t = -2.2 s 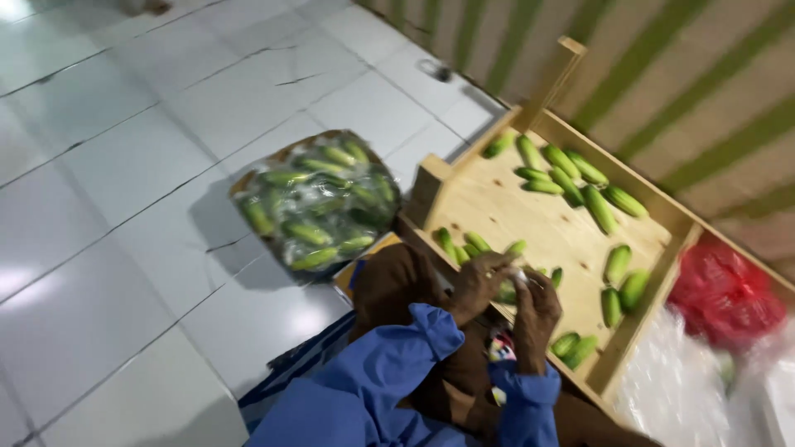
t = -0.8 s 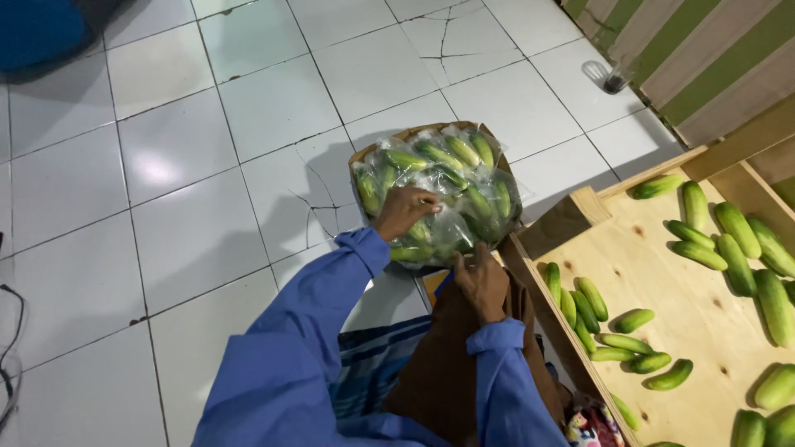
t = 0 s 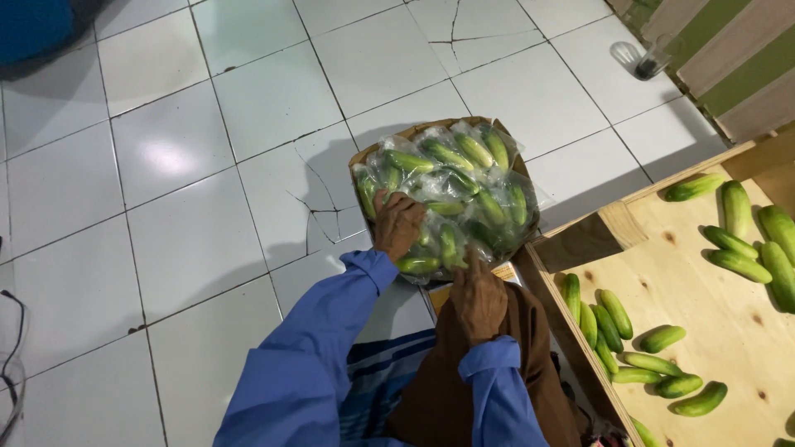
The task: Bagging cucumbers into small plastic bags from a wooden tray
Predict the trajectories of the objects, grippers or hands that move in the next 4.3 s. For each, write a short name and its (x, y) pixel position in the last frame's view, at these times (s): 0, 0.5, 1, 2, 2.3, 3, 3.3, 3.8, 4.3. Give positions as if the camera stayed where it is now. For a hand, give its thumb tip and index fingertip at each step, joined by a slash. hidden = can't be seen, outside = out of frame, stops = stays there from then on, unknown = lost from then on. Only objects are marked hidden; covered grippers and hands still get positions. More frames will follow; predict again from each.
left hand: (427, 207)/(418, 221) (422, 219)/(421, 217) (430, 197)/(437, 176) (422, 206)/(437, 189) (447, 221)/(458, 214) (595, 342)/(610, 345) (625, 361)/(643, 368) (610, 357)/(628, 321) (606, 354)/(630, 341)
right hand: (457, 274)/(467, 249) (450, 271)/(462, 246) (449, 273)/(468, 248) (447, 271)/(474, 247) (471, 274)/(495, 252) (603, 353)/(624, 343) (640, 382)/(655, 377) (608, 350)/(642, 323) (612, 335)/(629, 327)

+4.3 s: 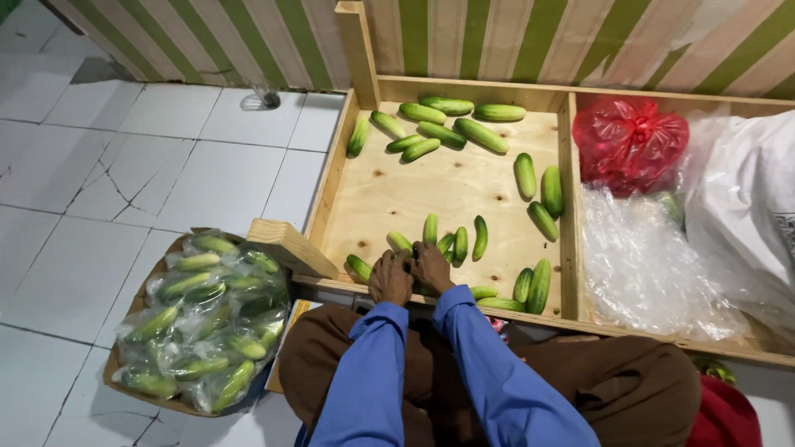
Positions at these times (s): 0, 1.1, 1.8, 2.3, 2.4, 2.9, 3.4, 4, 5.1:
small light green cucumber: (400, 243) (407, 257) (421, 263) (416, 285) (437, 295) (474, 356) (482, 365) (487, 376) (492, 344)
colorful floral cloth: (497, 327) (497, 327) (486, 346) (485, 331) (502, 335) (470, 313) (501, 337) (474, 341) (455, 339)
left hand: (407, 277)/(407, 255) (424, 260)/(400, 245) (433, 272)/(417, 253) (405, 271)/(421, 266) (431, 281)/(439, 281) (471, 336)/(482, 321) (484, 341)/(482, 326) (481, 349)/(495, 336) (481, 352)/(490, 329)
right hand: (409, 258)/(412, 242) (424, 279)/(427, 267) (468, 360)/(484, 352) (527, 319)/(495, 314) (530, 323)/(513, 302) (495, 421)/(494, 399) (514, 344)/(501, 320) (503, 354)/(493, 332) (502, 350)/(479, 354)

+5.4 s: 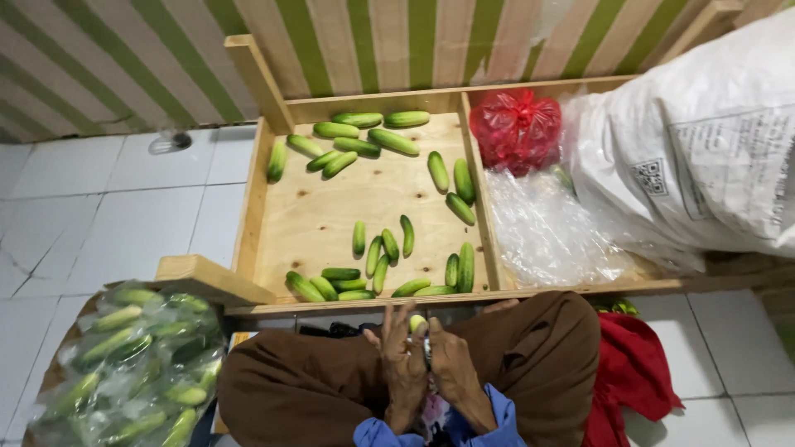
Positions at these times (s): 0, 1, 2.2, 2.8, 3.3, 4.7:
small light green cucumber: (419, 330) (478, 237) (506, 234) (448, 246) (402, 268) (418, 255)
small clear plastic bag: hidden (522, 233) (542, 209) (452, 231) (436, 256) (351, 238)
left hand: (420, 327)/(426, 314) (495, 229)/(486, 233) (520, 240)/(515, 236) (413, 229)/(442, 221) (367, 234)/(404, 243) (366, 248)/(364, 254)
right hand: (461, 376)/(474, 376) (516, 261)/(516, 249) (546, 218)/(544, 218) (513, 226)/(504, 228) (477, 245)/(464, 241) (410, 271)/(410, 259)

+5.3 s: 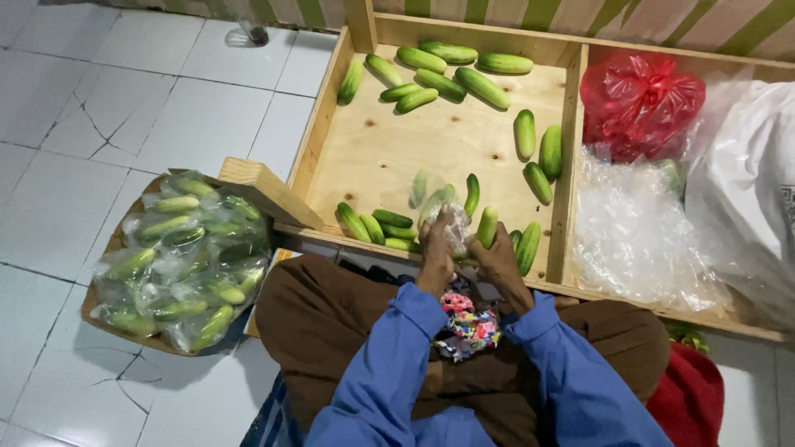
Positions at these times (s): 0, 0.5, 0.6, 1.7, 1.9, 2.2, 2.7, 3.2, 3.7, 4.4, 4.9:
small light green cucumber: (487, 228) (490, 228) (489, 228) (468, 232) (473, 229) (476, 222) (470, 227) (465, 246) (462, 254) (461, 265) (449, 260)
small clear plastic bag: (441, 215) (447, 207) (443, 210) (448, 197) (457, 190) (448, 197) (441, 206) (434, 221) (457, 238) (461, 266) (449, 262)
left hand: (449, 207)/(445, 218) (467, 242)/(463, 224) (462, 246)/(457, 226) (447, 208)/(445, 210) (458, 206)/(457, 205) (477, 216)/(479, 215) (474, 218)/(477, 214) (478, 227)/(479, 225) (453, 229)/(448, 207) (454, 259)/(449, 252) (439, 278)/(436, 277)
right hand: (470, 244)/(481, 235) (475, 239)/(482, 234) (471, 238)/(481, 234) (473, 248)/(478, 233) (474, 242)/(482, 227) (475, 237)/(490, 222) (477, 241)/(493, 222) (469, 248)/(484, 226) (474, 231)/(478, 228) (491, 301)/(488, 283) (499, 301)/(489, 272)

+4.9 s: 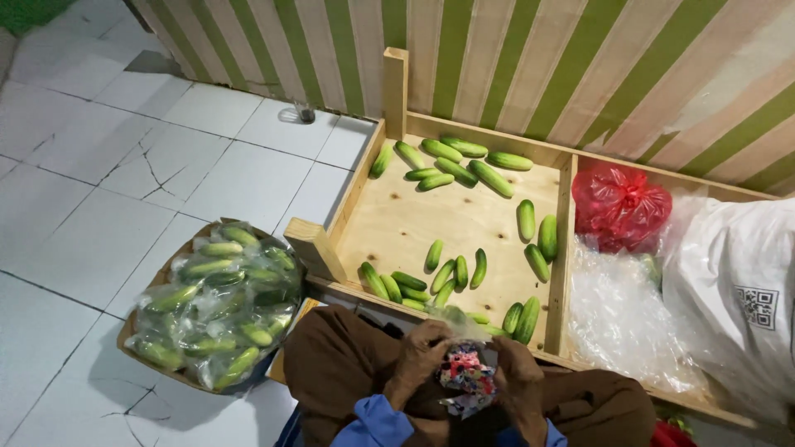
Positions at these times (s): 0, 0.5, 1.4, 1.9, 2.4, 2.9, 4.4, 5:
small light green cucumber: (462, 325) (456, 320) (457, 316) (468, 326) (467, 342) (465, 361) (437, 374) (466, 379)
small clear plastic bag: (462, 327) (459, 329) (466, 305) (474, 317) (475, 324) (474, 345) (450, 361) (467, 362)
left hand: (453, 341)/(452, 339) (454, 347)/(449, 349) (465, 284)/(462, 282) (482, 290)/(469, 285) (491, 308)/(480, 301) (483, 325)/(483, 320) (483, 340)/(487, 310) (482, 323)/(481, 328)
right hand: (505, 367)/(497, 339) (503, 370)/(501, 347) (493, 297)/(498, 292) (495, 298)/(501, 292) (489, 316)/(503, 285) (495, 319)/(504, 315) (476, 342)/(477, 330) (486, 329)/(478, 310)

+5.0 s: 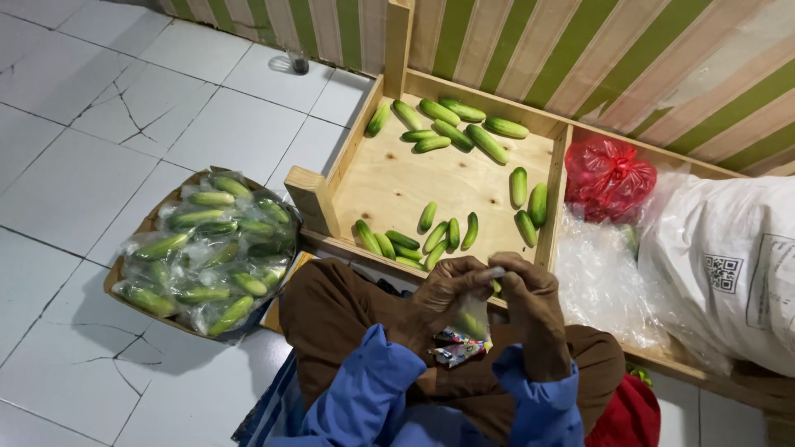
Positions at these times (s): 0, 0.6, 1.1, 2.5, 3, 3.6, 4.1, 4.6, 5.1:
small light green cucumber: (472, 324) (450, 322) (446, 237) (439, 267) (442, 267) (448, 267) (445, 267) (454, 263) (439, 269)
small clear plastic bag: (473, 309) (457, 308) (448, 236) (426, 275) (447, 267) (455, 264) (450, 259) (456, 258) (446, 259)
left hand: (489, 274)/(488, 279) (490, 271)/(487, 279) (428, 234)/(436, 237) (418, 287)/(414, 289) (436, 261)/(444, 268) (458, 249)/(464, 244) (455, 240)/(458, 236) (460, 238)/(458, 234) (447, 249)/(450, 242)
right hand: (495, 279)/(488, 261) (492, 275)/(495, 266) (462, 227)/(466, 223) (429, 287)/(426, 282) (455, 268)/(447, 266) (464, 244)/(469, 239) (456, 251)/(460, 234) (461, 246)/(463, 240) (455, 251)/(451, 249)

